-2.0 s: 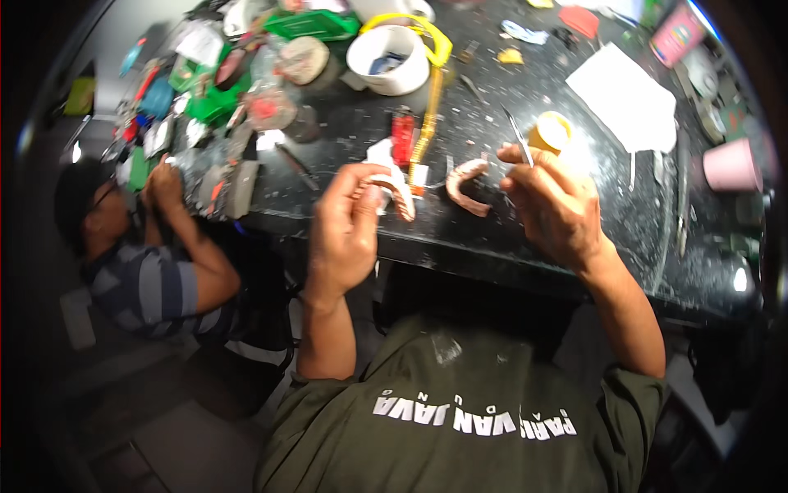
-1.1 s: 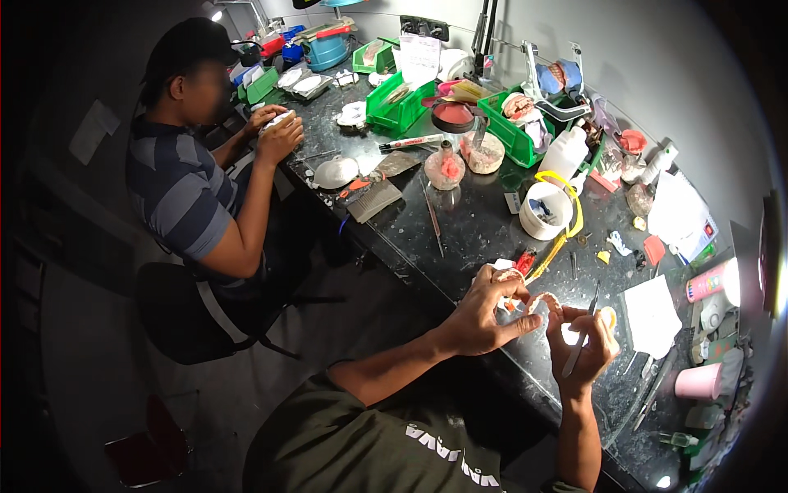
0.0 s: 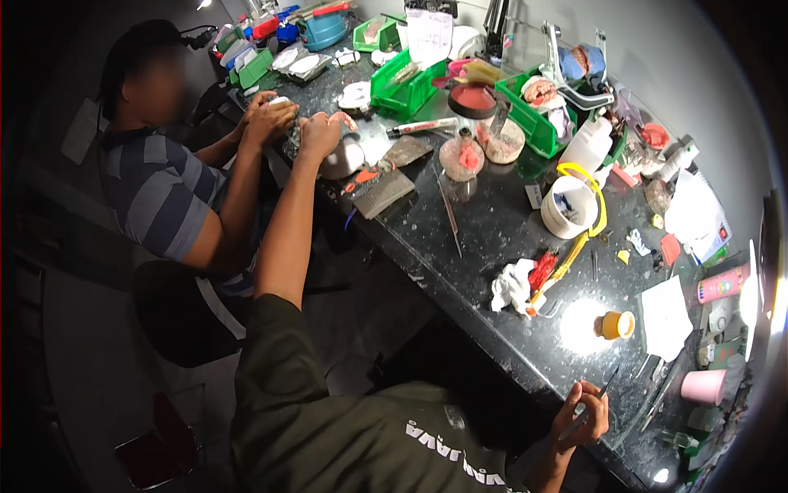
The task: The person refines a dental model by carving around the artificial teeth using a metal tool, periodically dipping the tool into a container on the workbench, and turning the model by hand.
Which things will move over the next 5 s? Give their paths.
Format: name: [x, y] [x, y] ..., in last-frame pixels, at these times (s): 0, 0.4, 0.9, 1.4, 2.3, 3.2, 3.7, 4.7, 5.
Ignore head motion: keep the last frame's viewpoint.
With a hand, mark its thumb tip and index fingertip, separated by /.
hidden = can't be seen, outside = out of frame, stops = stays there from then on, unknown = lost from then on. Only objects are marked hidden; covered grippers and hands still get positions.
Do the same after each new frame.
pink denture arch with white teeth: hidden hidden hidden hidden hidden [309, 125] [308, 124] [546, 327] [547, 331]
pink denture arch: [348, 121] [347, 118] [350, 126] [362, 130] [368, 132] stops
metal scalpel carving tool: [593, 401] [586, 412] [583, 414] [584, 413] [583, 415] [628, 366] [639, 360] [563, 383] [561, 386]
left hand: [333, 113]/[327, 120] [338, 116]/[331, 126] [339, 128]/[332, 133] [352, 130]/[345, 124] [363, 127]/[349, 129] [311, 120]/[295, 124] [307, 117]/[296, 119] [532, 333]/[540, 318] [532, 339]/[539, 323]
right hand: [583, 380]/[582, 391] [585, 379]/[583, 391] [585, 380]/[583, 392] [586, 380]/[584, 393] [584, 380]/[583, 393] [624, 352]/[633, 348] [632, 338]/[633, 340] [554, 379]/[568, 370] [548, 379]/[563, 371]

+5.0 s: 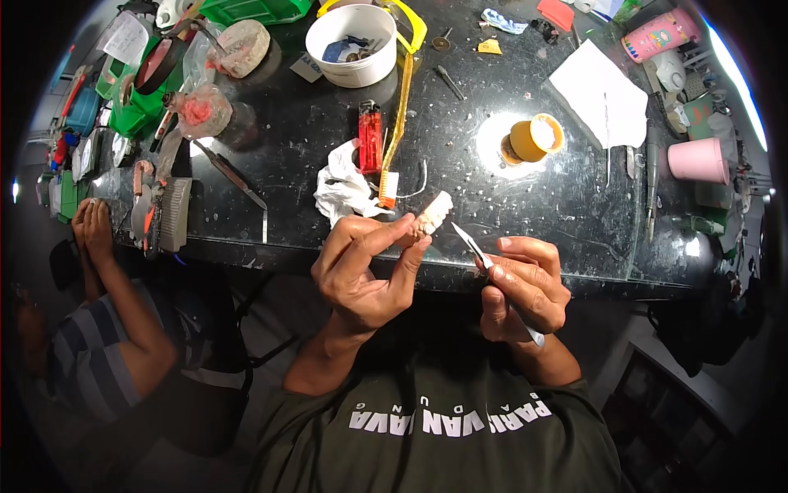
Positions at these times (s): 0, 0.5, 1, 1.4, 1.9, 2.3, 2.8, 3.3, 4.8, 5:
metal scalpel carving tool: [496, 279] [490, 276] [486, 277] [485, 278] [594, 188] [587, 186] [490, 276] [486, 275] [579, 192] [579, 190]
right hand: [475, 275]/[486, 261] [469, 273]/[476, 263] [468, 275]/[474, 263] [466, 276]/[470, 267] [577, 164]/[581, 160] [573, 163]/[574, 161] [474, 275]/[482, 264] [465, 273]/[474, 260] [562, 162]/[567, 159] [565, 164]/[568, 163]

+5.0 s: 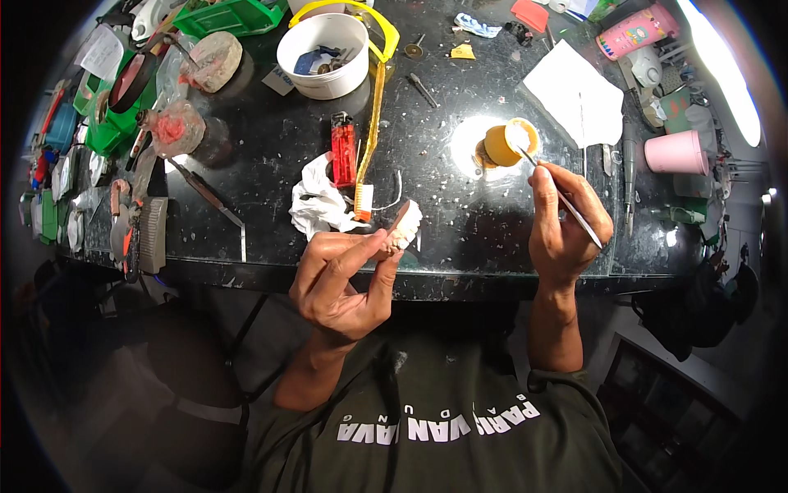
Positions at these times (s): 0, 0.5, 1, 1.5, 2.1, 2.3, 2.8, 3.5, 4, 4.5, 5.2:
metal scalpel carving tool: [557, 192] [473, 282] [463, 285] [464, 287] [466, 284] [467, 284] [521, 240] [556, 196] [464, 290] stops
right hand: [542, 168]/[544, 166] [457, 282]/[464, 271] [445, 282]/[451, 272] [446, 283]/[451, 273] [447, 282]/[453, 270] [447, 280]/[454, 269] [511, 233]/[518, 222] [542, 176]/[546, 168] [446, 289]/[454, 278] [443, 284]/[449, 271] [443, 282]/[448, 270]

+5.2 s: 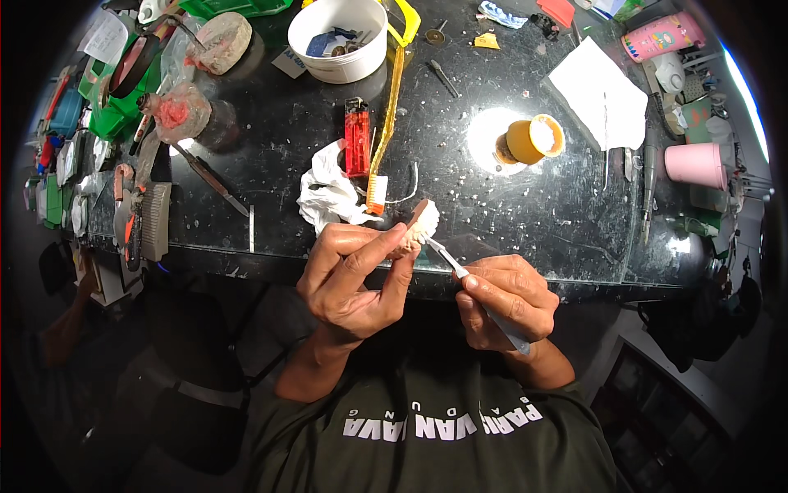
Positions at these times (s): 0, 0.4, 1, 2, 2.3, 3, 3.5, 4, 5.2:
metal scalpel carving tool: [474, 288] [474, 291] [473, 293] [472, 293] [473, 294] [475, 292] [478, 291] [481, 287] [576, 232]
right hand: [456, 282]/[463, 272] [454, 285]/[460, 275] [453, 286]/[461, 279] [460, 286]/[463, 279] [458, 287]/[462, 280] [456, 288]/[463, 279] [458, 287]/[467, 277] [459, 285]/[468, 273] [566, 212]/[573, 200]

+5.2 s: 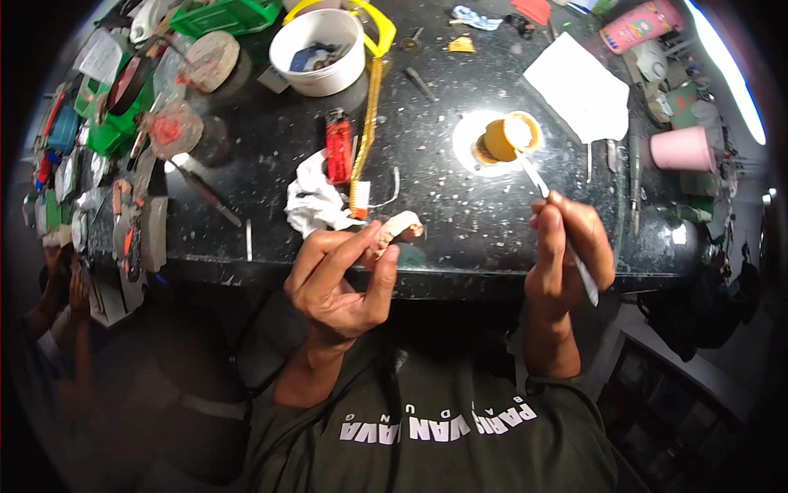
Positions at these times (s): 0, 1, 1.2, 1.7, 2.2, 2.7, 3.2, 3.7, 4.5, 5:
pink denture arch with white teeth: [398, 228] [398, 228] [397, 228] [398, 230] [397, 229] [401, 230] [400, 236] [398, 234] [474, 117] [473, 121]
metal scalpel carving tool: [557, 224] [479, 274] [463, 281] [457, 283] [459, 280] [542, 238] [579, 166] [573, 166] [573, 186] [550, 181]
left hand: [387, 244]/[376, 219] [386, 241]/[375, 224] [387, 244]/[374, 225] [387, 245]/[374, 225] [387, 244]/[374, 224] [380, 240]/[369, 213] [372, 246]/[367, 219] [375, 241]/[367, 215] [465, 102]/[476, 101] [462, 114]/[471, 107]
right hand: [545, 205]/[550, 193] [466, 274]/[473, 260] [445, 283]/[453, 269] [438, 281]/[445, 269] [441, 278]/[446, 265] [535, 219]/[531, 208] [562, 135]/[555, 141] [552, 136]/[545, 143] [551, 172]/[561, 156] [531, 174]/[536, 151]

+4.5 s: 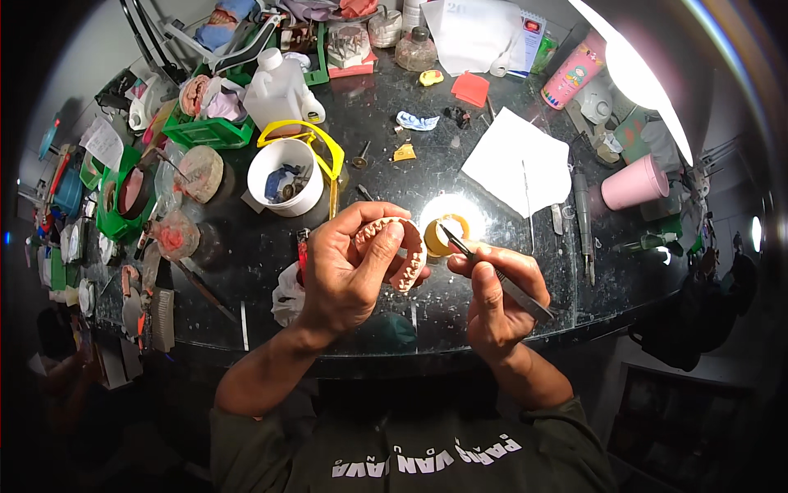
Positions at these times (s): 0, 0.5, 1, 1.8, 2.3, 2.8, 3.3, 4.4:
metal scalpel carving tool: [495, 272] [476, 271] [477, 275] [477, 276] [477, 278] [478, 279] [506, 261] [469, 282]
right hand: [475, 264]/[481, 250] [461, 267]/[460, 249] [469, 271]/[460, 253] [470, 272]/[463, 253] [471, 275]/[461, 255] [472, 277]/[462, 258] [482, 241]/[481, 244] [446, 275]/[452, 259]

